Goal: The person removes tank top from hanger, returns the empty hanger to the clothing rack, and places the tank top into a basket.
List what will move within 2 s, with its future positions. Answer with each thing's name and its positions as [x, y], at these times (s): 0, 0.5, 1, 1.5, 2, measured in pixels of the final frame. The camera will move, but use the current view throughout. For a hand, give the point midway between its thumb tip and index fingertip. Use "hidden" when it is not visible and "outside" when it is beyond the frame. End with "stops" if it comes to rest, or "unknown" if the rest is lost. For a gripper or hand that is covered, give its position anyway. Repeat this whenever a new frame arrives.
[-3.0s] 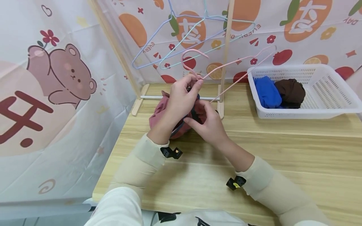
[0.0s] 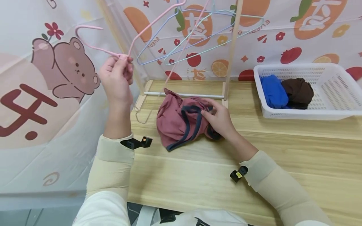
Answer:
pink clothes hanger: [154, 63] [112, 62] [101, 56] [116, 45] [133, 23]
left hand: [118, 56] [75, 51] [71, 40] [97, 21] outside
right hand: [192, 106] [172, 126] [181, 130] [184, 132] [186, 132]

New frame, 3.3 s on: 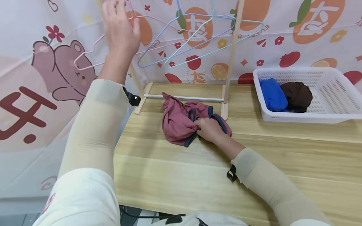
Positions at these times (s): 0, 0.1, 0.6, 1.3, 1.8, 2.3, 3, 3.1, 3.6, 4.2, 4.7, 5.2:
pink tank top with dark trim: [190, 120] [190, 120] [198, 120] [228, 116] [231, 117] [229, 118] [214, 110] [213, 110] [211, 111] [229, 112] [234, 113] [226, 121]
left hand: [120, 4] [118, 5] [137, 80] [217, 97] [226, 99] [225, 98] [203, 94] [200, 93] [191, 87] [208, 97] [211, 106] [214, 119]
right hand: [188, 131] [189, 130] [202, 113] [231, 96] [230, 94] unknown

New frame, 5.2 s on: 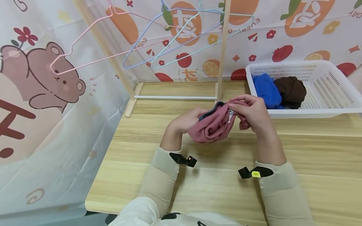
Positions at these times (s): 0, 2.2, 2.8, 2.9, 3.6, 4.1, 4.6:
pink tank top with dark trim: [218, 122] [222, 100] [218, 106] [218, 105] [216, 106] [222, 113] [252, 94]
left hand: [205, 121] [195, 88] [207, 93] [207, 93] [209, 98] [213, 100] [215, 97]
right hand: [221, 103] [219, 93] [212, 98] [213, 97] [210, 103] [214, 107] [250, 89]

